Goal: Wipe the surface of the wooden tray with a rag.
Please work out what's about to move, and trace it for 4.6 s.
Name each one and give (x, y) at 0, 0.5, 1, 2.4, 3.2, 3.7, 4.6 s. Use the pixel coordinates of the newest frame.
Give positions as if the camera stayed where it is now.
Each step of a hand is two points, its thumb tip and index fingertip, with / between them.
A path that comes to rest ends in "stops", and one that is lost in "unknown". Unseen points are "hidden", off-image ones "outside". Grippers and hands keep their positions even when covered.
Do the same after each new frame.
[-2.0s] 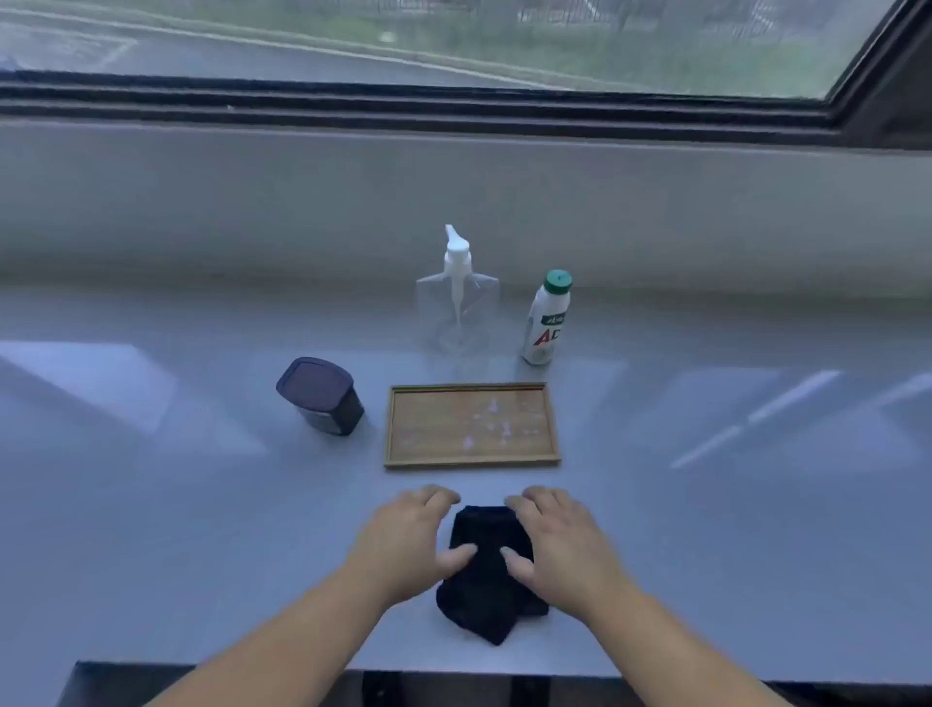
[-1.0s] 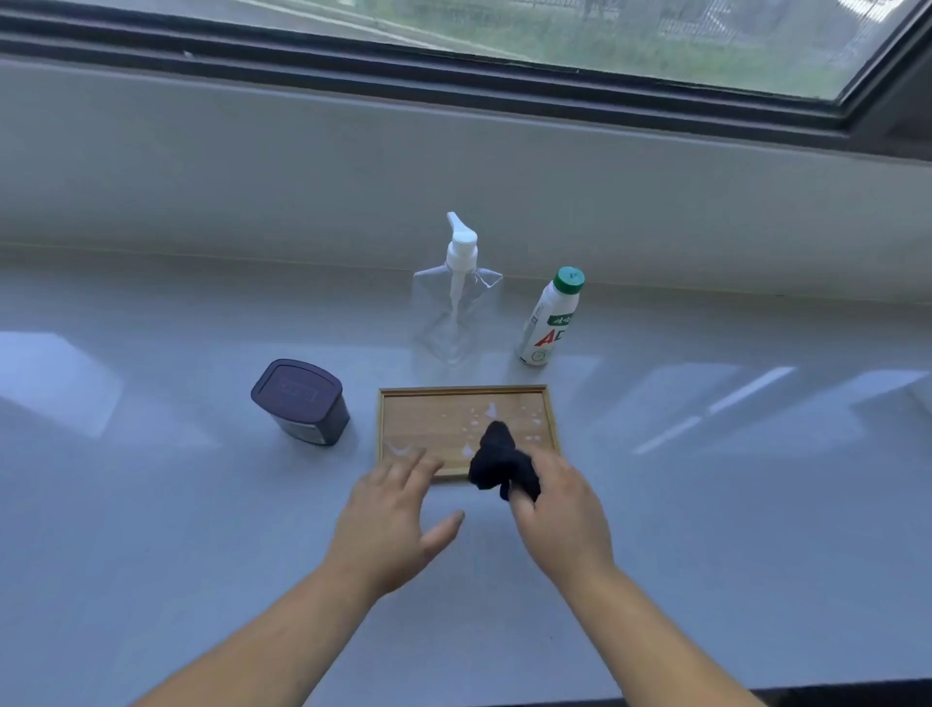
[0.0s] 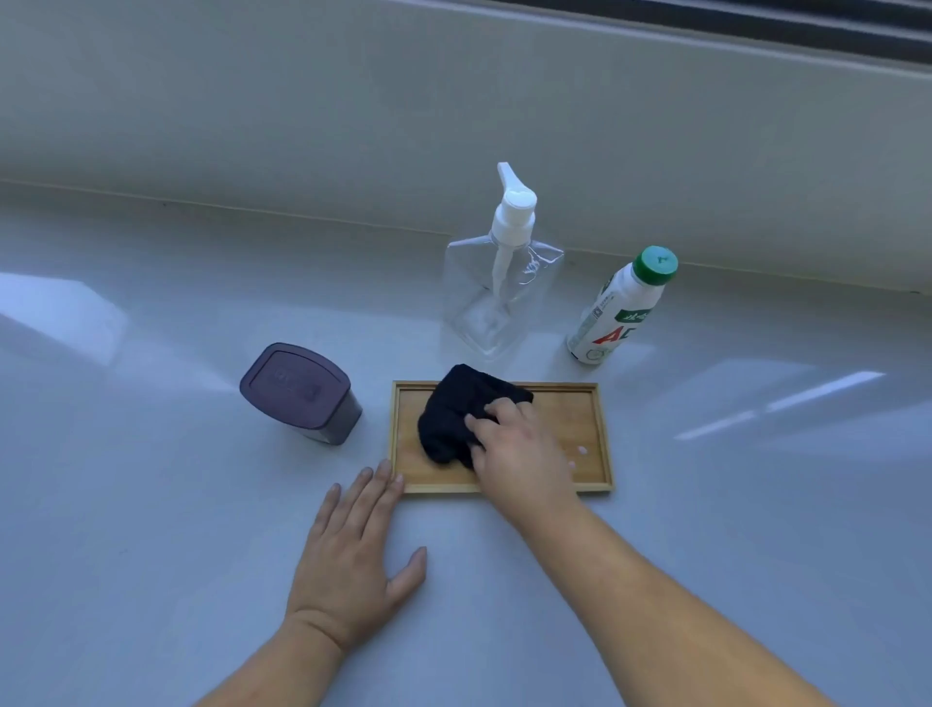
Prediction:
black rag: (466, 414) (560, 420) (405, 432) (567, 442) (558, 421) (518, 417) (529, 447)
left hand: (417, 548)/(395, 479) (421, 561)/(402, 485) (422, 556)/(400, 495) (422, 550)/(402, 491) (417, 546)/(400, 484) (431, 482)/(380, 429) (433, 486)/(385, 428)
right hand: (483, 453)/(477, 430) (580, 457)/(579, 448) (415, 453)/(416, 448) (575, 460)/(582, 456) (556, 445)/(571, 432) (513, 434)/(533, 420) (547, 477)/(549, 464)

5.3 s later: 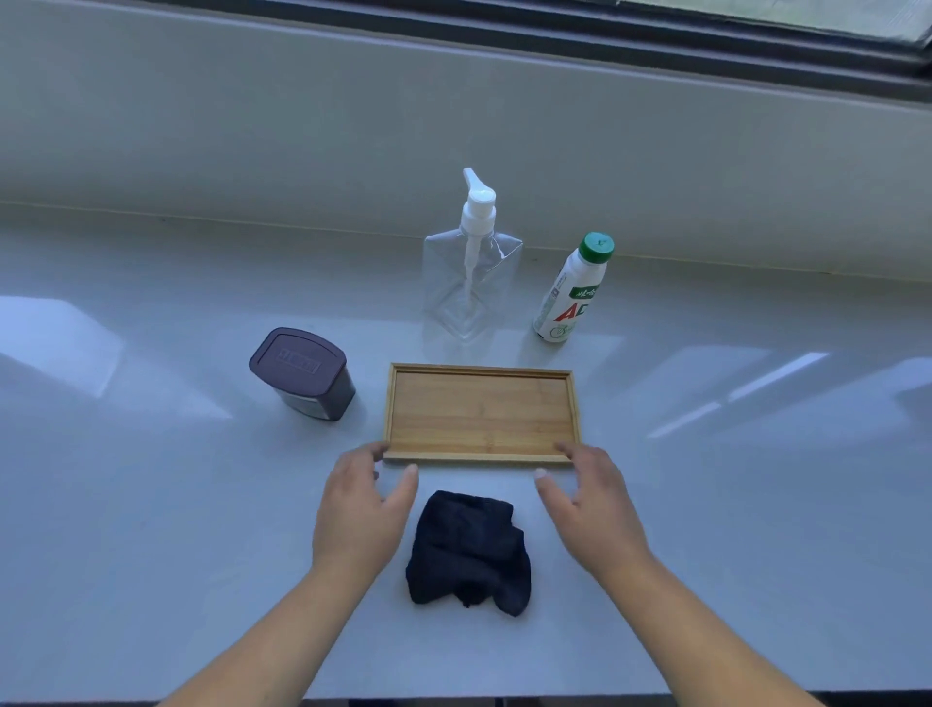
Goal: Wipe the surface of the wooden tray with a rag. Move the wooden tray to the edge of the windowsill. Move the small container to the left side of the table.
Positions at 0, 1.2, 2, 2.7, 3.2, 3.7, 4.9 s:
wooden tray: (482, 414) (667, 401) (689, 333) (676, 293) (668, 291) (679, 289) (679, 289)
left hand: (409, 468)/(386, 445) (638, 396)/(601, 382) (674, 324)/(639, 317) (662, 269)/(618, 277) (653, 275)/(626, 281) (660, 381)/(646, 379) (326, 377)/(256, 319)
right hand: (542, 472)/(555, 446) (818, 395)/(784, 393) (828, 316)/(801, 318) (812, 256)/(777, 268) (794, 259)/(773, 266) (710, 398)/(692, 390) (333, 380)/(327, 373)

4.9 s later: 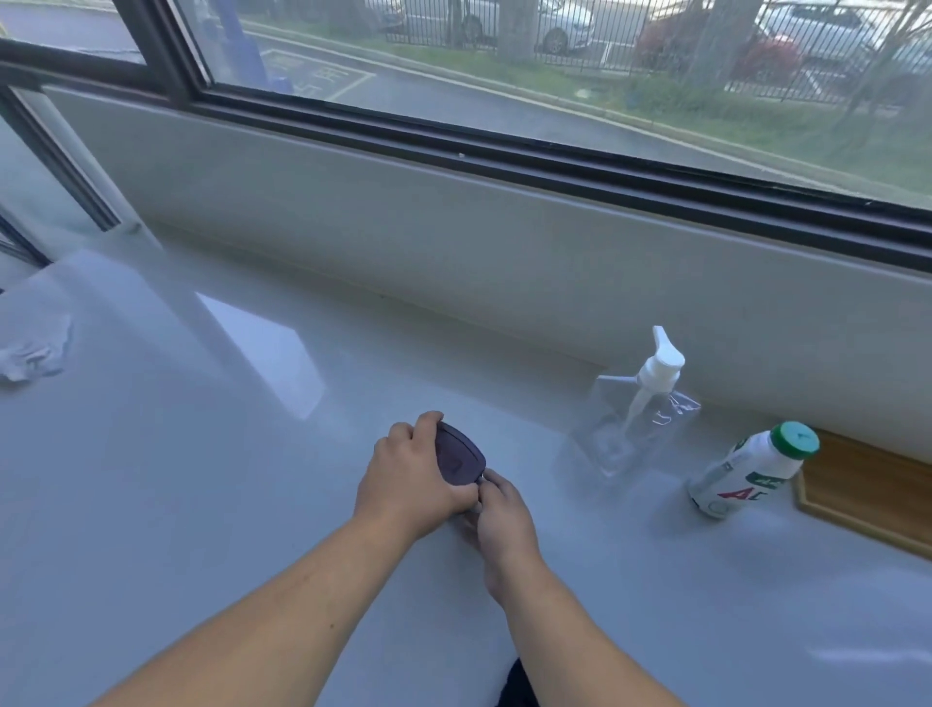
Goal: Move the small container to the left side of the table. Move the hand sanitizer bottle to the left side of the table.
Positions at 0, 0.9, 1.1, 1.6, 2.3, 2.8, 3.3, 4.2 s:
small dark purple container: (457, 466) outside outside outside outside stops
clear pump sanitizer bottle: (635, 415) (635, 415) (635, 415) (635, 415) (635, 415) (635, 415) (630, 416) outside
left hand: (476, 485)/(434, 412) outside outside outside outside (494, 480)/(479, 440) (671, 439)/(614, 357) outside
right hand: (478, 486)/(471, 472) outside outside outside outside (573, 550)/(567, 531) (654, 474)/(655, 461) outside

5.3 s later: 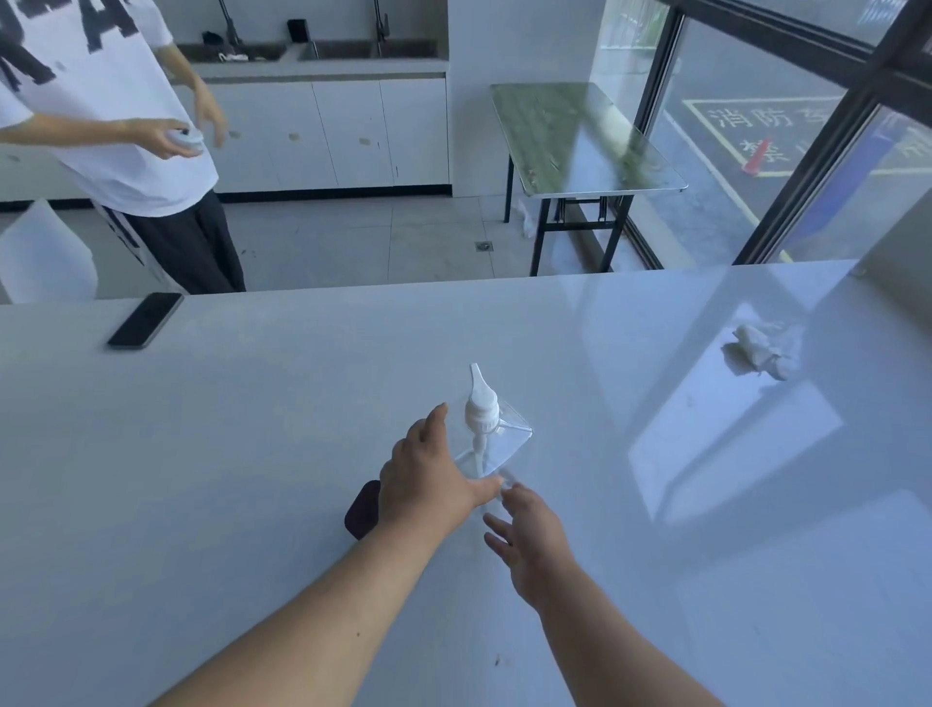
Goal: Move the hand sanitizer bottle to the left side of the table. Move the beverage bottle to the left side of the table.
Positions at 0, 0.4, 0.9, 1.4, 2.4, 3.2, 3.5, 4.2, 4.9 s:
white beverage bottle with green cap: hidden hidden hidden hidden hidden (819, 568) (601, 500) (526, 520) (528, 528)
left hand: (504, 475)/(435, 401) (490, 500)/(458, 468) outside unknown
right hand: (504, 496)/(507, 485) (540, 513)/(538, 499) outside unknown

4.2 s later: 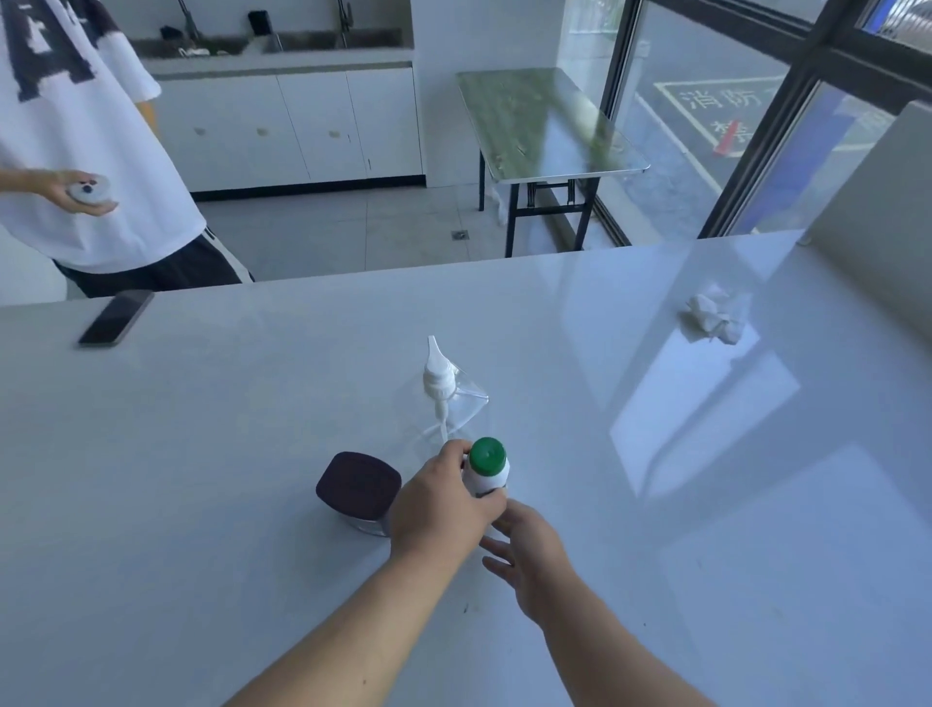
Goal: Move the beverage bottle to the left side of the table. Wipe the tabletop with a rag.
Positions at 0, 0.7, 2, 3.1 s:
left hand: (504, 487)/(478, 454) (507, 496)/(463, 445) outside outside
right hand: (493, 513)/(481, 510) (515, 528)/(504, 524) outside outside

